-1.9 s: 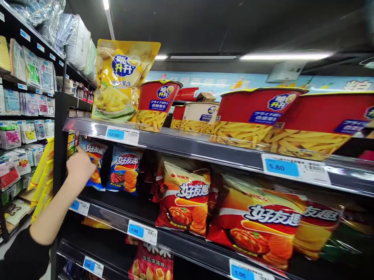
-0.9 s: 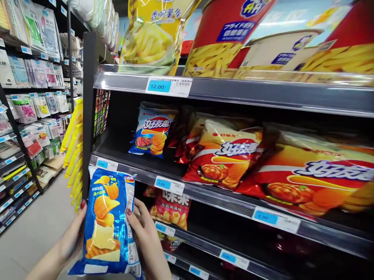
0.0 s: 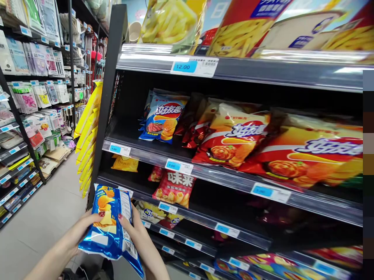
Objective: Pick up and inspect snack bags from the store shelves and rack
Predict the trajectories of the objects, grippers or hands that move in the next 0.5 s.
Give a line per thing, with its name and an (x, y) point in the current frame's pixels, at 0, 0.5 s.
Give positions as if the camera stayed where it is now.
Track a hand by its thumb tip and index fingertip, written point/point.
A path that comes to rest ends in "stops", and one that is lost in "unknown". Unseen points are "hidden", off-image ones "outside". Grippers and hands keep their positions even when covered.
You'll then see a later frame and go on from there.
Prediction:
blue chip bag: (111, 223) (112, 211)
left hand: (105, 214)/(107, 207) (105, 221)/(102, 191)
right hand: (121, 210)/(125, 198) (120, 219)/(125, 195)

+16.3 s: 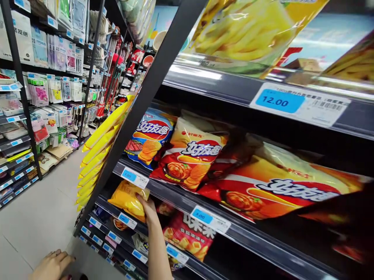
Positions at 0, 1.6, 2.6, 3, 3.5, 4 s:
yellow potato chip bag: (129, 199) outside (88, 274) (87, 271) (103, 250) (71, 253)
left hand: (65, 276)/(75, 262) outside/(81, 245) outside/(83, 243) outside/(83, 247) outside/(79, 239) (57, 274)/(70, 226)

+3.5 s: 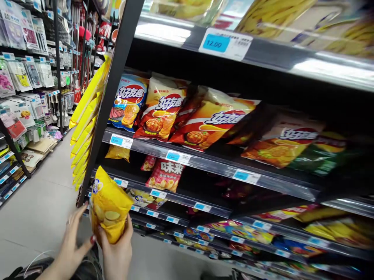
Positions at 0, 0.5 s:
yellow potato chip bag: (109, 207) (83, 216)
left hand: (93, 233)/(86, 205) (75, 230)/(75, 199)
right hand: (104, 224)/(126, 213) (100, 251)/(104, 235)

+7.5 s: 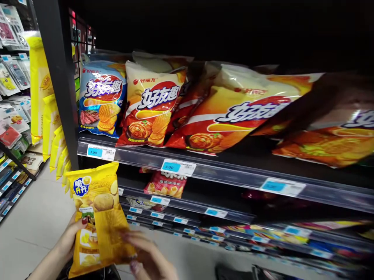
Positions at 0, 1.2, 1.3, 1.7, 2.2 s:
yellow potato chip bag: (99, 218) (102, 200) (101, 206) (115, 208) (100, 165)
left hand: (88, 216)/(90, 206) (102, 219)/(96, 198) (101, 213)/(95, 197) (99, 210)/(100, 203) (73, 221)/(75, 217)

